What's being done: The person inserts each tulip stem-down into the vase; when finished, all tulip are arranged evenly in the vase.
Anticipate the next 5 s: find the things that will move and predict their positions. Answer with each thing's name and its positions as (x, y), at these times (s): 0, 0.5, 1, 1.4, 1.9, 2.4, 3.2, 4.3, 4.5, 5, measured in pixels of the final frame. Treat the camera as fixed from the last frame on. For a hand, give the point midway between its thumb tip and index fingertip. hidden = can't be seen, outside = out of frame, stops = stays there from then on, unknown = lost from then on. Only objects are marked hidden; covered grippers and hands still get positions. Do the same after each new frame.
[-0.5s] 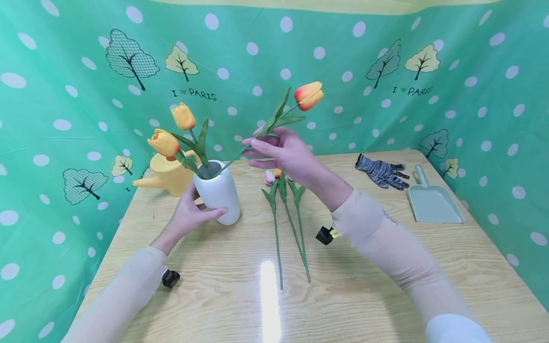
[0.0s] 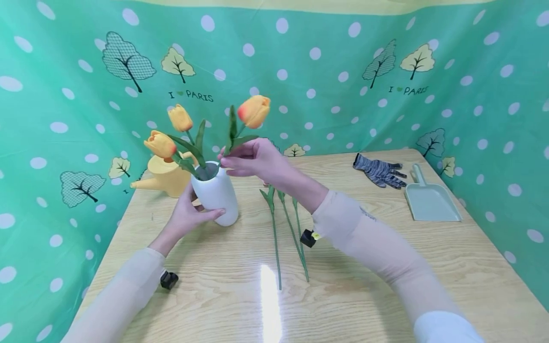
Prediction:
orange tulip with green stem: (239, 134) (205, 139) (184, 150) (181, 161) stops
right hand: (218, 160) (201, 168) (191, 172) (201, 167) (232, 161) (279, 163) (296, 207) stops

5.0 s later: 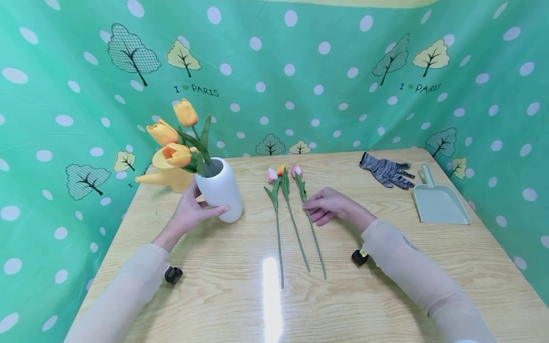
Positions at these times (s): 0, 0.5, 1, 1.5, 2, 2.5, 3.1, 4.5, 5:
pink tulip with green stem: (308, 213) (316, 214) (321, 203) (330, 192) (336, 182) (340, 171) (339, 162) (302, 120) (280, 117)
right hand: (302, 209) (310, 208) (318, 198) (330, 188) (335, 184) (332, 175) (324, 167) (276, 130) (254, 134)

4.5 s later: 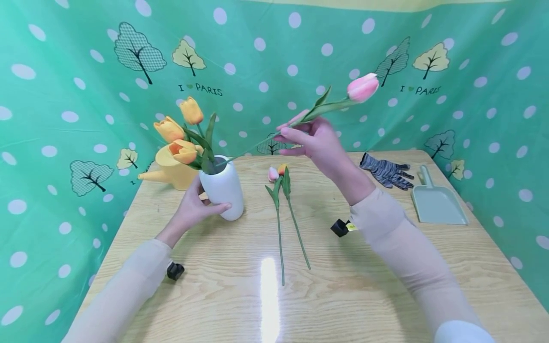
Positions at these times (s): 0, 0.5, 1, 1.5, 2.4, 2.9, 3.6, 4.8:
pink tulip with green stem: (305, 119) (284, 116) (253, 122) (229, 121) (225, 126) stops
right hand: (280, 129) (258, 132) (232, 144) (219, 146) (229, 152) (265, 167) (291, 199) (286, 207)

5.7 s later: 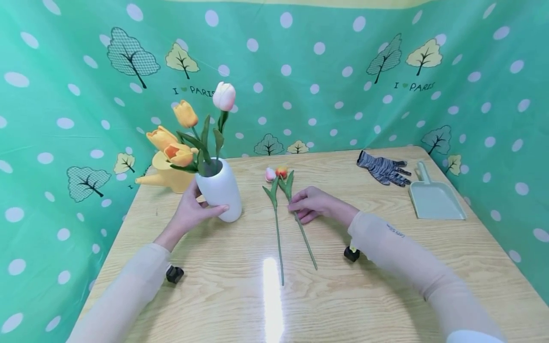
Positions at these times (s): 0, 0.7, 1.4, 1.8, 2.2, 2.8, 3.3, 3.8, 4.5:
orange tulip with green stem: (295, 212) (302, 198) (307, 177) (323, 168) (326, 164) (323, 149) (304, 143) (287, 138) (265, 120)
right hand: (287, 207) (296, 190) (302, 180) (309, 173) (309, 167) (300, 152) (278, 147) (262, 147) (240, 133)

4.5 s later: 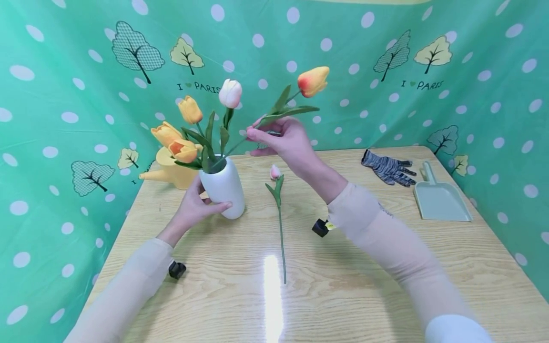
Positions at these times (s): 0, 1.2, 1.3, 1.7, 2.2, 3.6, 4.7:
orange tulip with green stem: (270, 117) (229, 124) (229, 127) (237, 127) stops
right hand: (245, 131) (219, 149) (218, 151) (226, 155) (260, 168) (275, 214) (277, 214)

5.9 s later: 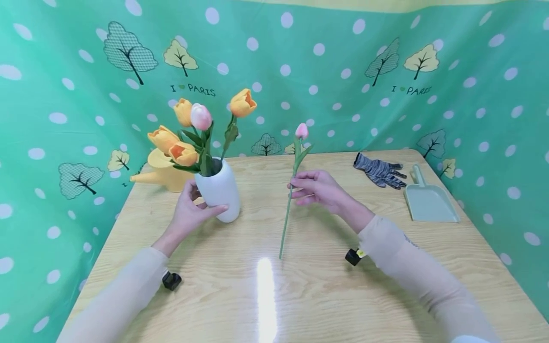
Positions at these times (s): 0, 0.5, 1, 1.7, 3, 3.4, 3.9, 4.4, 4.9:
pink tulip with green stem: (292, 186) (308, 168) (332, 155) (331, 140) (293, 125) (280, 135) (259, 131) (216, 137) (202, 134)
right hand: (289, 182) (298, 173) (311, 162) (306, 146) (261, 137) (248, 147) (229, 155) (209, 165) (219, 168)

